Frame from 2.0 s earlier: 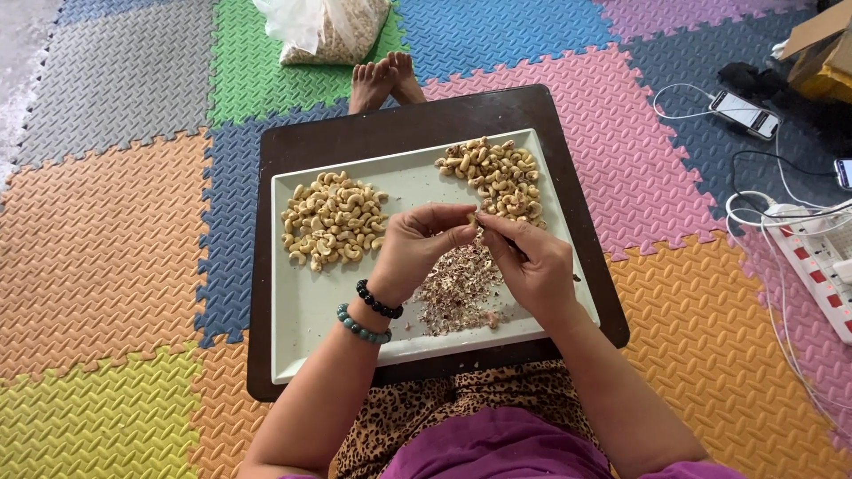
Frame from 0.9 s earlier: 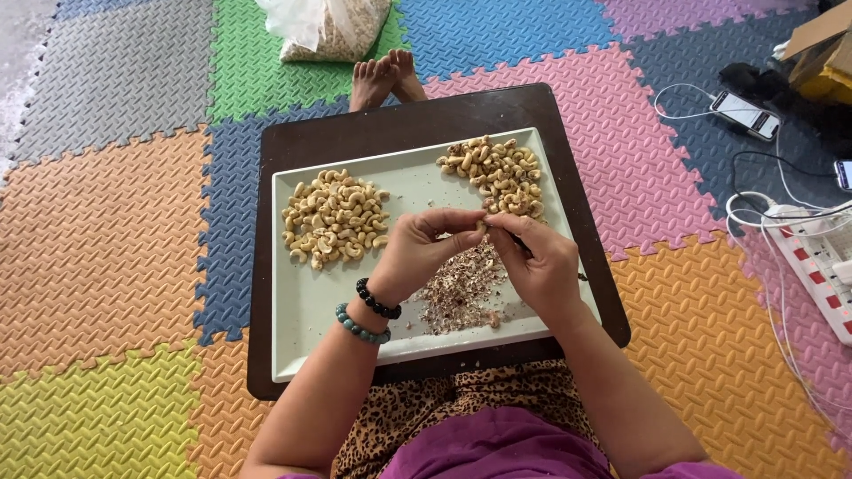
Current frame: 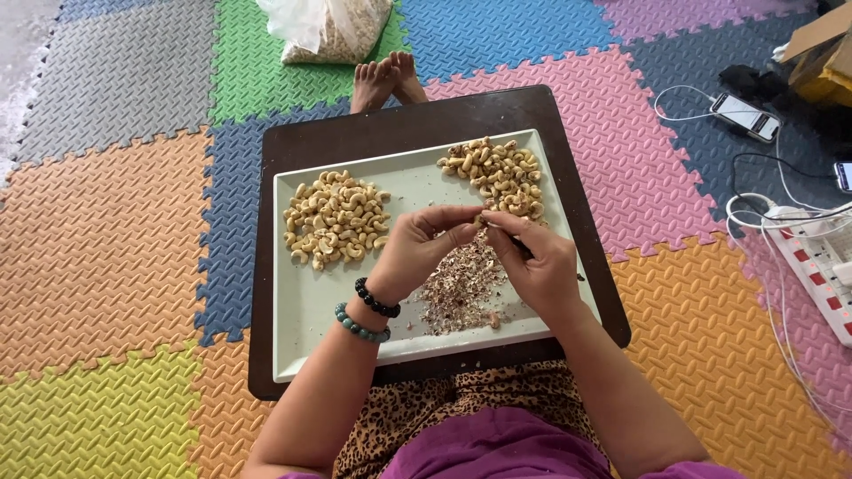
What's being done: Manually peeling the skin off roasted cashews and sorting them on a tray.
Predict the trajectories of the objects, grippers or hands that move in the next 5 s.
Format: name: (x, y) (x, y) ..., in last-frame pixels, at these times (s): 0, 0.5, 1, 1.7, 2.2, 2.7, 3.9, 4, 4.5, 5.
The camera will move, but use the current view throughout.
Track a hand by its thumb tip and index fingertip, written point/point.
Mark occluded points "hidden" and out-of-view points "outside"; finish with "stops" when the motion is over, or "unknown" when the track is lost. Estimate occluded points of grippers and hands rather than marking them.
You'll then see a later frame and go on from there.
small dark-handled peeling knife: (522, 246) (522, 246) (527, 246) (521, 246) (527, 246) (532, 244) (541, 239) (541, 237) (521, 245) (518, 246)
cashew nut: hidden hidden hidden hidden hidden hidden (458, 165) (465, 184) (482, 215) (477, 219)
left hand: (472, 230)/(476, 210) (464, 221)/(474, 208) (467, 219)/(481, 207) (473, 217)/(478, 204) (476, 218)/(483, 209) (469, 218)/(478, 207) (455, 166)/(458, 159) (456, 181)/(463, 170) (474, 226)/(479, 206) (479, 232)/(478, 208)
right hand: (490, 228)/(487, 214) (487, 230)/(486, 215) (494, 226)/(492, 214) (489, 224)/(487, 209) (496, 221)/(495, 206) (500, 218)/(497, 210) (515, 214)/(516, 196) (515, 215)/(527, 185) (491, 228)/(490, 205) (485, 229)/(486, 210)

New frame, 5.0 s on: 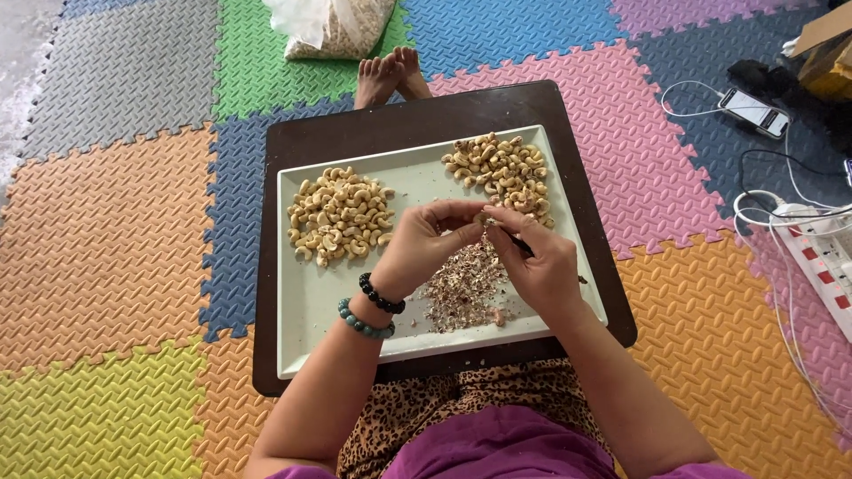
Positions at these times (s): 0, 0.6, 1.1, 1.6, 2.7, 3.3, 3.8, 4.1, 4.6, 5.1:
cashew nut: hidden hidden hidden hidden (470, 168) (482, 210) (483, 218) stops
left hand: (483, 231)/(482, 206) (483, 230)/(477, 208) (481, 224)/(478, 203) (468, 214)/(477, 210) (460, 187)/(463, 195) (478, 221)/(484, 202) (476, 229)/(480, 209) (477, 230)/(479, 215) (483, 231)/(479, 213) (488, 231)/(481, 214)
right hand: (489, 228)/(490, 209) (496, 224)/(490, 211) (495, 222)/(489, 212) (494, 226)/(491, 209) (511, 215)/(508, 201) (490, 227)/(487, 204) (488, 232)/(487, 209) (488, 227)/(483, 212) (490, 231)/(487, 209) (492, 232)/(485, 217)

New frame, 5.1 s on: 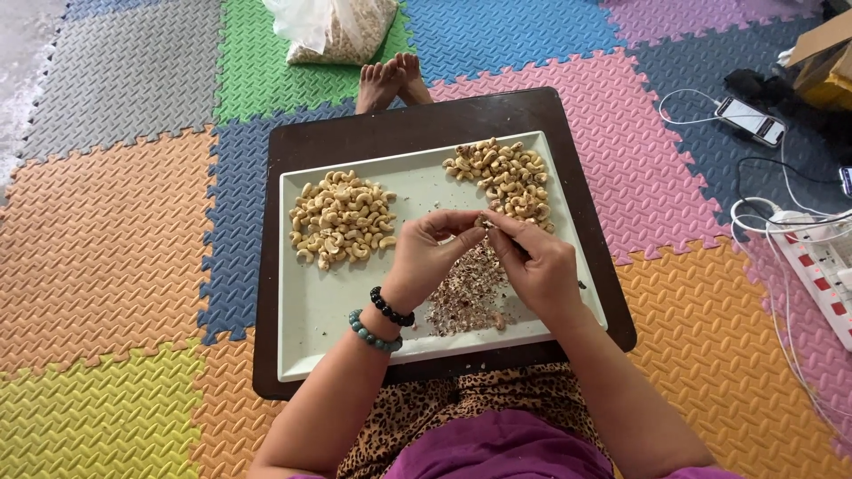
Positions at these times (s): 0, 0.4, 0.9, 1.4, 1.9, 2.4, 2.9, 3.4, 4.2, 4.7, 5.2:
small dark-handled peeling knife: (523, 249) (525, 247) (525, 248) (525, 249) (520, 251) (521, 251) (528, 249) (528, 248) (535, 243) stops
left hand: (488, 232)/(481, 216) (487, 234)/(479, 211) (485, 233)/(477, 209) (483, 231)/(474, 203) (484, 237)/(472, 213) (483, 236)/(475, 216) (486, 236)/(478, 219) (460, 212)/(473, 213) (341, 204)/(335, 201) (462, 171)/(470, 169) (448, 179)/(463, 166)
right hand: (492, 233)/(485, 219) (496, 226)/(488, 214) (495, 226)/(487, 215) (491, 228)/(485, 216) (488, 236)/(487, 217) (487, 239)/(486, 223) (492, 237)/(484, 223) (503, 226)/(496, 209) (510, 223)/(504, 209) (511, 221)/(507, 206) (514, 219)/(510, 204)

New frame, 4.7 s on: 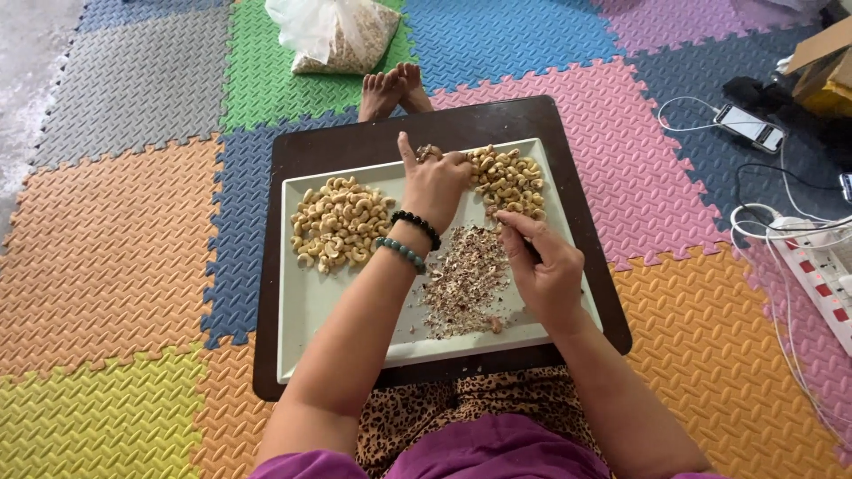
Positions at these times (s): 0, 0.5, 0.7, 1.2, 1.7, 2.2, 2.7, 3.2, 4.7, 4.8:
cashew nut: hidden hidden (473, 174) (478, 226) (477, 222) (476, 222) (476, 224) (477, 220) (479, 229) (479, 228)
left hand: (460, 177)/(468, 175) (446, 185)/(461, 172) (461, 187)/(470, 185) (472, 237)/(480, 215) (471, 231)/(476, 209) (472, 233)/(473, 215) (474, 235)/(474, 213) (470, 231)/(470, 213) (482, 240)/(478, 221) (482, 238)/(481, 220)
right hand: (506, 226)/(502, 212) (509, 225)/(505, 210) (509, 224)/(506, 211) (485, 233)/(481, 214) (485, 238)/(484, 214) (486, 235)/(481, 218) (490, 230)/(484, 215) (490, 234)/(487, 214) (484, 230)/(482, 218) (488, 227)/(484, 217)

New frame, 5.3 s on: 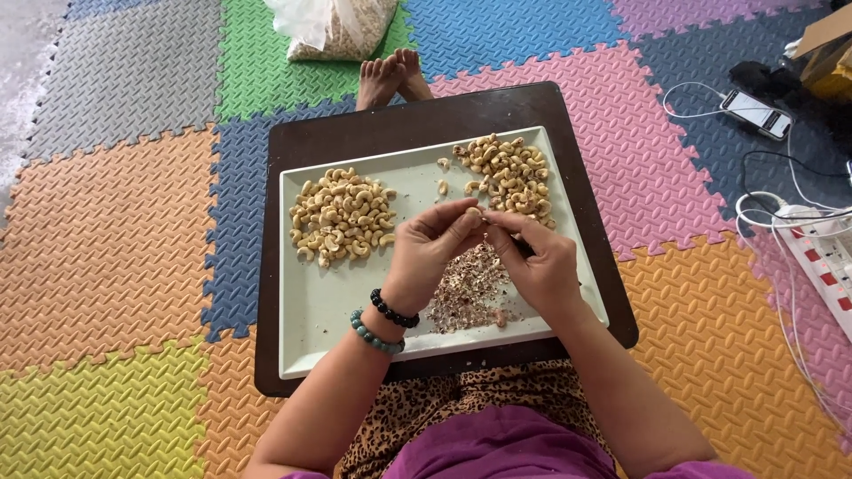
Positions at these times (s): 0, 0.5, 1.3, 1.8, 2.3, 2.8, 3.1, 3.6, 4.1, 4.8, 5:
left hand: (468, 217)/(472, 203) (478, 223)/(474, 207) (484, 227)/(479, 211) (485, 226)/(479, 209) (463, 214)/(465, 204) (463, 215)/(468, 208) (463, 217)/(469, 212) (464, 217)/(472, 211) (462, 216)/(470, 210) (474, 228)/(472, 197) (473, 228)/(470, 196)

